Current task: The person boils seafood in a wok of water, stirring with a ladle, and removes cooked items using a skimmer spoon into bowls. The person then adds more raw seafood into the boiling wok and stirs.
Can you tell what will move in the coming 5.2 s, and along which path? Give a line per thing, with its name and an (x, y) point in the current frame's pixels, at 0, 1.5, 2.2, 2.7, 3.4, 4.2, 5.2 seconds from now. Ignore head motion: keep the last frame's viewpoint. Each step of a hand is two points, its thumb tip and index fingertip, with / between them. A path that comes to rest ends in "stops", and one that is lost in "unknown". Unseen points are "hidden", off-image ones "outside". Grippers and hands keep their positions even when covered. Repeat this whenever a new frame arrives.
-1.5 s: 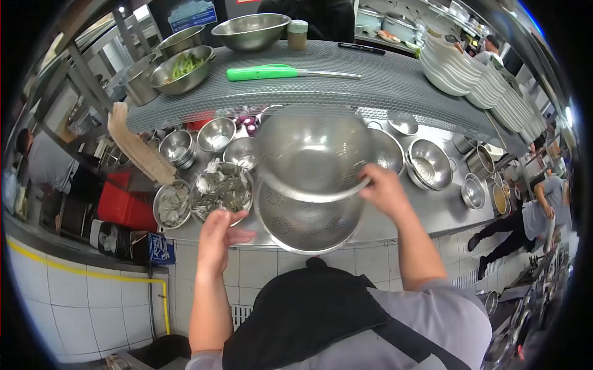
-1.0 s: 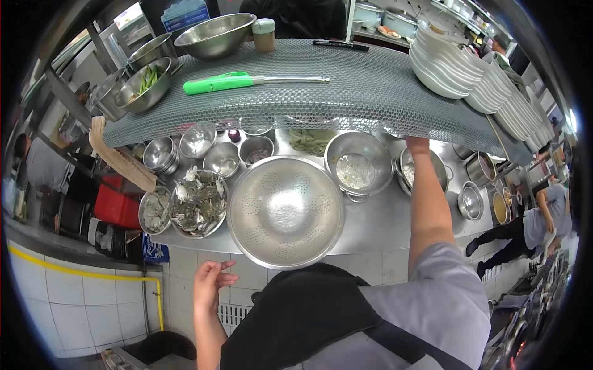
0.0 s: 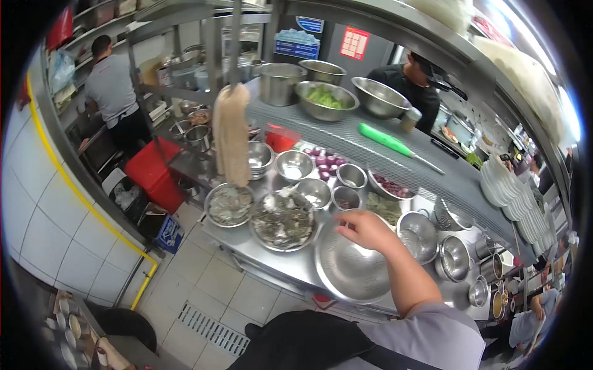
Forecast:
beige towel: (232, 134) (232, 126) (188, 123) (190, 136) (190, 136) hidden hidden
left hand: (237, 359)/(238, 362) (220, 145)/(231, 138) (170, 152)/(180, 155) (170, 168)/(177, 162) (179, 254)/(182, 253) (222, 282)/(228, 281) (229, 343)/(233, 343)
right hand: (341, 230)/(338, 218) (221, 134)/(227, 135) (168, 149)/(186, 149) (147, 219)/(157, 204) (171, 335)/(183, 339) (126, 368)/(133, 362) (102, 358)/(101, 359)

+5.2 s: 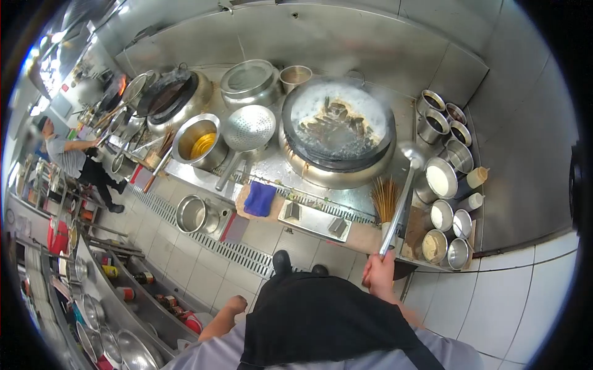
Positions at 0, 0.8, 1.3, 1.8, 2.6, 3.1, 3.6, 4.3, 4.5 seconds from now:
long steel ladle with wooden grip: (401, 202) (263, 107) (276, 101) (321, 125) (327, 111) (282, 95) (296, 113) (274, 79) (289, 102)
left hand: (245, 308)/(243, 305) (229, 251)/(231, 252) (276, 178)/(280, 176) (337, 164)/(328, 164) (283, 214)/(281, 206) (231, 290)/(230, 290) (241, 248)/(239, 250) (231, 281)/(231, 283) (232, 277)/(231, 277)
right hand: (372, 257)/(375, 253) (351, 162)/(354, 160) (407, 208)/(411, 180) (395, 212)/(397, 191) (356, 154)/(359, 153) (373, 183)/(374, 168) (392, 215)/(394, 190) (374, 180)/(381, 158) (362, 193)/(366, 172)

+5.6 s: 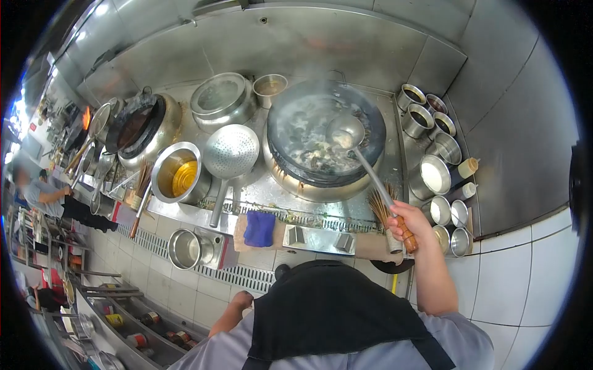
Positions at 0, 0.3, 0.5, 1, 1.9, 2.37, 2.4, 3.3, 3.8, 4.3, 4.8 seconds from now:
long steel ladle with wooden grip: (372, 176) (391, 178) (392, 184) (372, 185) (366, 192) (347, 191) (342, 190) (294, 189) (372, 180) (382, 140) (255, 96)
left hand: (250, 302)/(249, 300) (247, 311)/(246, 307) (249, 309)/(247, 305) (252, 302)/(249, 301) (250, 306)/(247, 302) (249, 306)/(247, 303) (249, 305)/(247, 302) (249, 314)/(248, 314) (247, 302)/(245, 300) (245, 301)/(242, 295) (244, 314)/(244, 315)
right hand: (393, 207)/(389, 207) (420, 207)/(409, 205) (425, 212)/(413, 212) (400, 209)/(391, 210) (394, 212)/(380, 215) (394, 226)/(371, 219) (391, 227)/(368, 220) (332, 238)/(326, 213) (409, 238)/(405, 211) (394, 185)/(398, 162) (264, 121)/(264, 121)

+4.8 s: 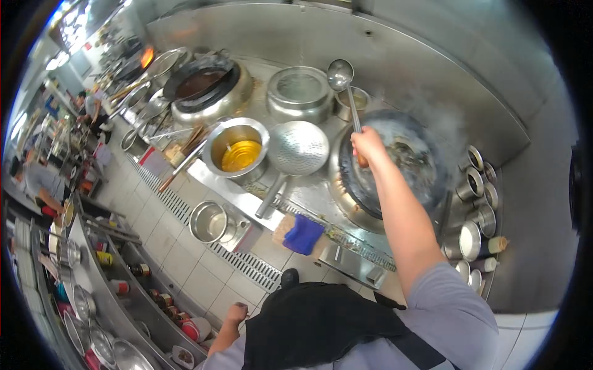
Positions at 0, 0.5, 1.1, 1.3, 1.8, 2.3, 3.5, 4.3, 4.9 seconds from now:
long steel ladle with wooden grip: (353, 109) (304, 105) (301, 74) (309, 92) (278, 71) (308, 83) (301, 84) (318, 72) (308, 101)
left hand: (248, 308)/(247, 308) (231, 319)/(231, 319) (241, 331)/(238, 330) (245, 347)/(240, 344) (235, 312)/(238, 312) (244, 331)/(240, 329) (233, 308)/(237, 310) (211, 293)/(210, 296) (223, 303)/(223, 308)
right hand: (353, 137)/(353, 137) (304, 108)/(306, 110) (304, 90)/(304, 95) (314, 113)/(315, 117) (278, 65)/(280, 66) (313, 103)/(316, 103) (304, 97)/(304, 99) (320, 76)/(312, 78) (312, 114)/(311, 117)

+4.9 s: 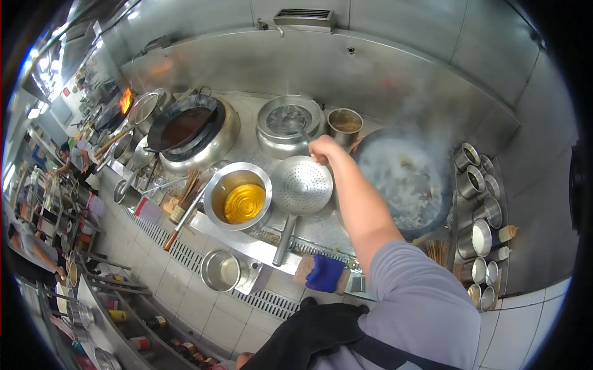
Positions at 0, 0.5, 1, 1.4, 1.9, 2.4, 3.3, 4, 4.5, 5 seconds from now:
long steel ladle with wooden grip: (307, 138) (358, 101) (463, 151) (505, 199) (496, 215) (437, 211) (454, 248) (450, 210) (442, 232) (464, 248)
left hand: (252, 347)/(253, 351) (254, 339)/(254, 343) (278, 358)/(276, 360) (296, 346)/(293, 347) (309, 329)/(304, 326) (309, 365)/(306, 365) (413, 240)/(403, 239) (374, 292)/(376, 287) (272, 351)/(270, 351) (294, 315)/(292, 315)
right hand: (313, 151)/(312, 154) (367, 97)/(369, 100) (466, 157)/(468, 157) (512, 224)/(509, 221) (496, 253)/(494, 240) (441, 240)/(440, 238) (472, 292)/(473, 270) (450, 240)/(448, 231) (452, 272)/(446, 263) (481, 308)/(484, 284)

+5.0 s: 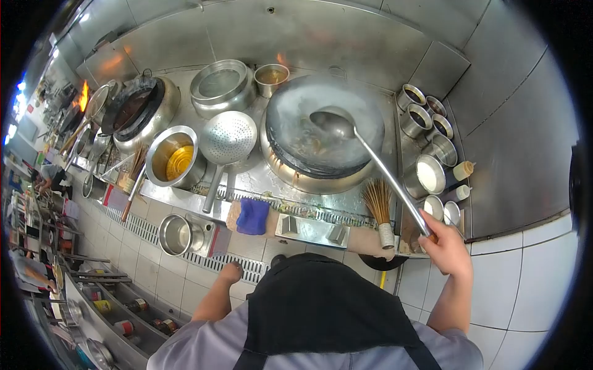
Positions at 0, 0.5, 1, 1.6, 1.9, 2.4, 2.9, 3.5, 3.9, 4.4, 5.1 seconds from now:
long steel ladle with wooden grip: (383, 168) (365, 180) (352, 182) (353, 196) (353, 196) hidden hidden hidden hidden hidden hidden
left hand: (240, 267)/(239, 268) (256, 251)/(256, 253) (282, 248)/(281, 250) (276, 269)/(275, 268) (304, 292)/(303, 291) outside outside outside outside outside outside
right hand: (424, 242)/(423, 213) (376, 235)/(379, 211) (356, 228)/(367, 205) (327, 355)/(336, 352) outside outside outside outside outside outside outside

